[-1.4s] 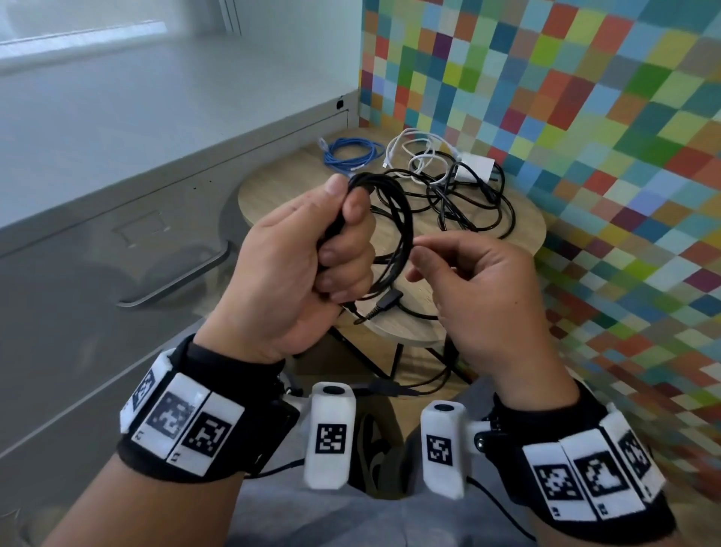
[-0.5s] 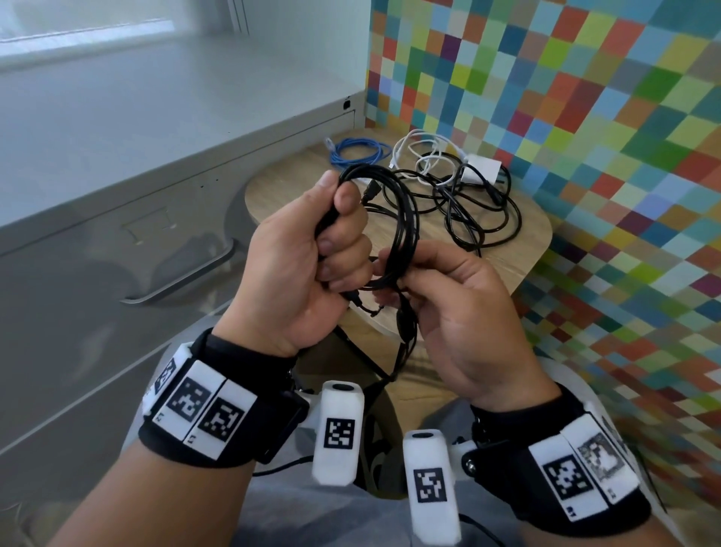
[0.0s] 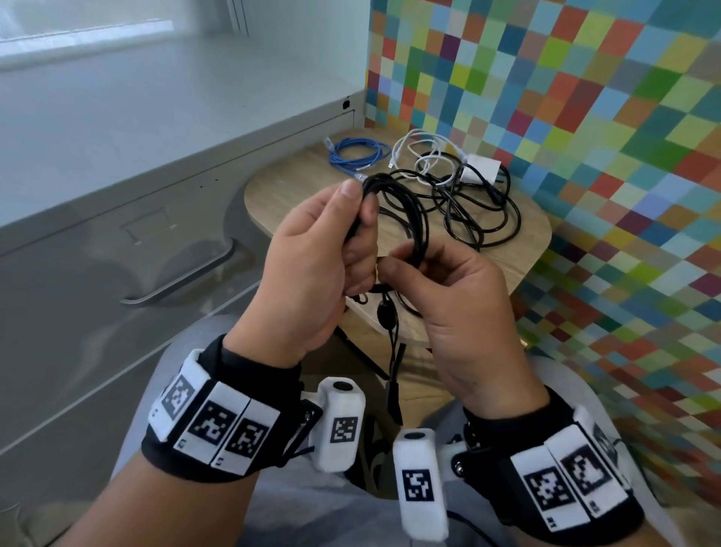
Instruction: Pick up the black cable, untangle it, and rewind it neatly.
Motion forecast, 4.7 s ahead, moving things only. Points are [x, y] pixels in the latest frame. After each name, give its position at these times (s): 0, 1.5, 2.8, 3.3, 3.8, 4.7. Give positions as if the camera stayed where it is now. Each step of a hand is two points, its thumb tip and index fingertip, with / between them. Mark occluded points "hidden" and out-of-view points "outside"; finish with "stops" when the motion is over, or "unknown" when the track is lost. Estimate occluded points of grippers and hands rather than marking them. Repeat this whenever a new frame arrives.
black cable with inline switch: [389, 231] [357, 215] [381, 217] [386, 227] [395, 219] [338, 187]
left hand: [351, 186]/[369, 224] [298, 169]/[321, 203] [319, 176]/[347, 206] [322, 177]/[354, 211] [331, 176]/[361, 225] [249, 136]/[285, 177]
right hand: [380, 266]/[390, 260] [438, 259]/[420, 250] [400, 247]/[395, 242] [398, 266]/[399, 228] [387, 258]/[425, 179] [423, 257]/[396, 249]

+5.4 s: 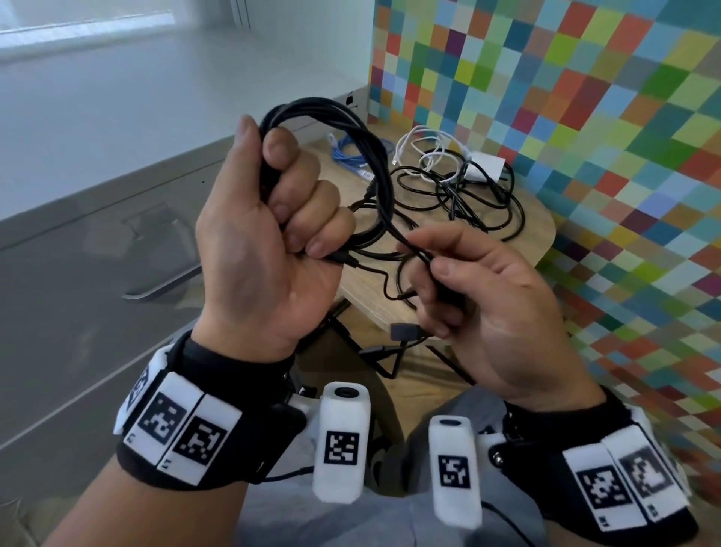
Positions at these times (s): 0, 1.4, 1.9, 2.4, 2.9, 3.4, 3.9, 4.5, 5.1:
black cable with inline switch: [344, 175] [411, 191] [415, 203] [419, 214] [430, 231] [427, 240] [429, 234] [413, 229] [418, 223]
left hand: [256, 125]/[284, 164] [336, 152]/[373, 201] [352, 174]/[373, 217] [364, 180]/[393, 225] [378, 190]/[394, 232] [382, 190]/[393, 229] [380, 194]/[392, 233] [360, 184]/[375, 224] [359, 182]/[379, 218]
right hand: [425, 268]/[404, 241] [434, 233]/[421, 220] [440, 250]/[422, 225] [433, 251]/[420, 250] [427, 249]/[415, 236] [403, 273]/[405, 227] [402, 264]/[422, 234] [441, 277]/[405, 232] [400, 269]/[413, 214]

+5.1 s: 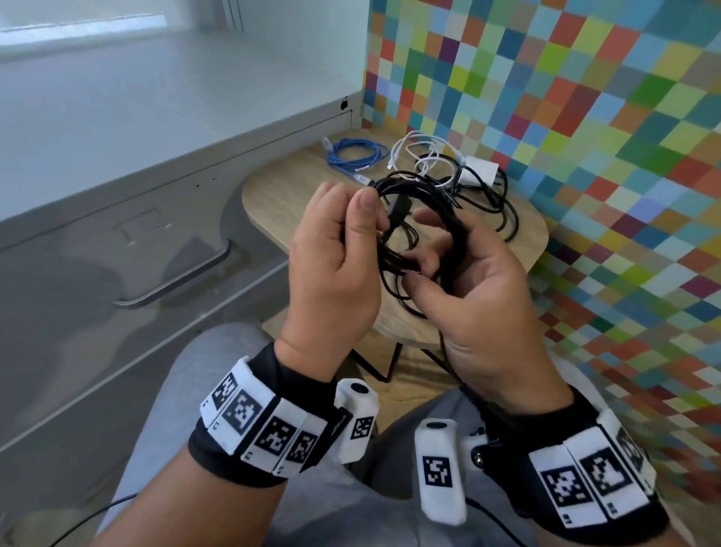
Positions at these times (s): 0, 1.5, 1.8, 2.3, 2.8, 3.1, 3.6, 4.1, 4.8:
black cable with inline switch: [419, 229] [407, 187] [426, 200] [442, 230] [438, 240] [447, 233] [466, 240] [442, 242] [413, 244]
left hand: [361, 188]/[380, 223] [337, 178]/[369, 209] [362, 189]/[391, 225] [384, 205]/[405, 243] [383, 218]/[395, 238] [385, 228]/[396, 245] [342, 258]/[376, 218] [418, 244]/[420, 230] [409, 251]/[381, 246]
right hand: [401, 274]/[413, 219] [412, 271]/[392, 246] [436, 233]/[425, 232] [426, 265]/[426, 247] [443, 256]/[438, 245] [456, 248]/[453, 239] [466, 247]/[466, 240] [434, 255]/[429, 244] [418, 261]/[408, 249]

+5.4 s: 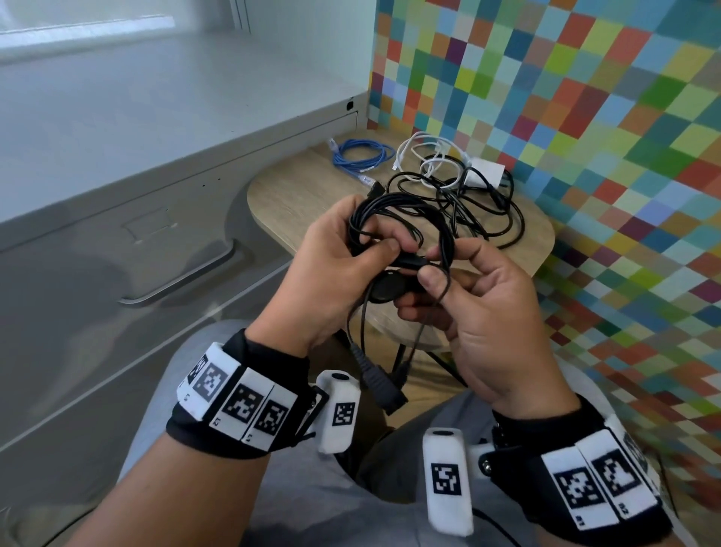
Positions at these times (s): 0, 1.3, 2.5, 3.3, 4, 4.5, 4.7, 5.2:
black cable with inline switch: [401, 242] [451, 240] [465, 226] [434, 225] [442, 237] [459, 243] [487, 234] [492, 235]
left hand: [399, 243]/[407, 233] [337, 241]/[383, 221] [330, 195]/[341, 198] [413, 234]/[388, 207] [374, 223]/[353, 227] [331, 204]/[342, 230] [324, 211]/[336, 229] [386, 238]/[409, 251]
right hand: [430, 269]/[431, 254] [478, 248]/[485, 225] [479, 247]/[476, 247] [451, 256]/[453, 258] [461, 245]/[453, 249] [464, 250]/[467, 249] [500, 239]/[502, 236] [488, 246]/[493, 247]

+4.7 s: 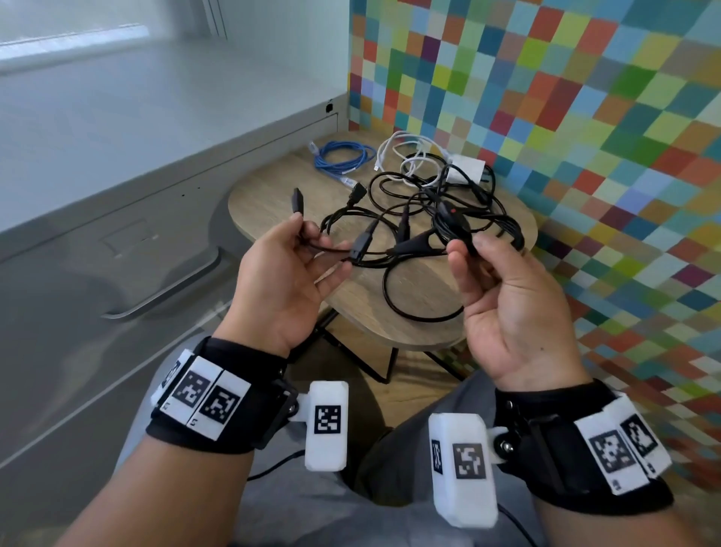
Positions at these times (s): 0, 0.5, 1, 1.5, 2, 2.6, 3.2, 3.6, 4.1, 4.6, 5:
black cable with inline switch: [464, 231] [468, 232] [394, 261] [399, 248] [347, 203] [391, 234] [434, 276] [409, 244] [397, 259] [404, 252] [396, 232]
left hand: [303, 215]/[314, 233] [360, 241]/[384, 253] [355, 262]/[383, 275] [386, 255]/[379, 247] [342, 210]/[330, 222] [391, 254]/[364, 255] [420, 290]/[404, 280] [396, 245]/[380, 250] [378, 252]/[375, 258] [382, 243]/[385, 242] [374, 225]/[373, 228]
right hand: [477, 235]/[479, 232] [466, 243]/[472, 244] [394, 288]/[401, 287] [413, 271]/[420, 264] [406, 277]/[407, 247] [425, 259]/[430, 253] [448, 274]/[451, 232] [462, 233]/[459, 222] [456, 239]/[450, 227] [473, 238]/[461, 221] [447, 251]/[409, 227]

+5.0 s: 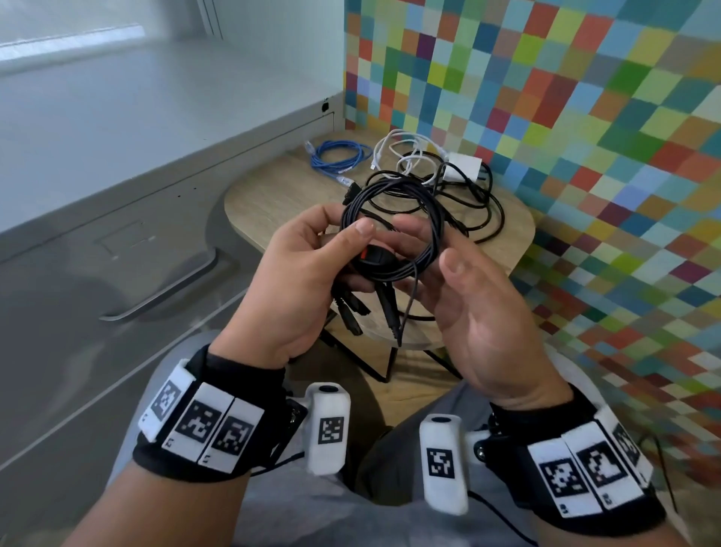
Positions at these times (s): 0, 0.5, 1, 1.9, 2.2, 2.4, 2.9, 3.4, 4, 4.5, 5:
black cable with inline switch: [391, 231] [381, 254] [402, 295] [367, 262] [368, 262] [370, 261] [382, 257] [374, 255] [354, 243] [395, 290] [400, 292]
left hand: [369, 224]/[368, 227] [359, 223]/[342, 241] [405, 324]/[385, 287] [387, 276]/[345, 255] [393, 272]/[354, 255] [395, 274]/[356, 256] [417, 289]/[369, 259] [407, 278]/[362, 252] [387, 262]/[362, 232] [419, 323]/[401, 276] [433, 330]/[401, 265]
right hand: [442, 249]/[405, 226] [462, 238]/[464, 227] [440, 249]/[437, 247] [434, 279]/[423, 267] [400, 280]/[402, 262] [411, 300]/[406, 259] [415, 264]/[433, 251] [479, 239]/[479, 231] [471, 246]/[458, 226] [442, 259]/[440, 226] [406, 279]/[426, 273]

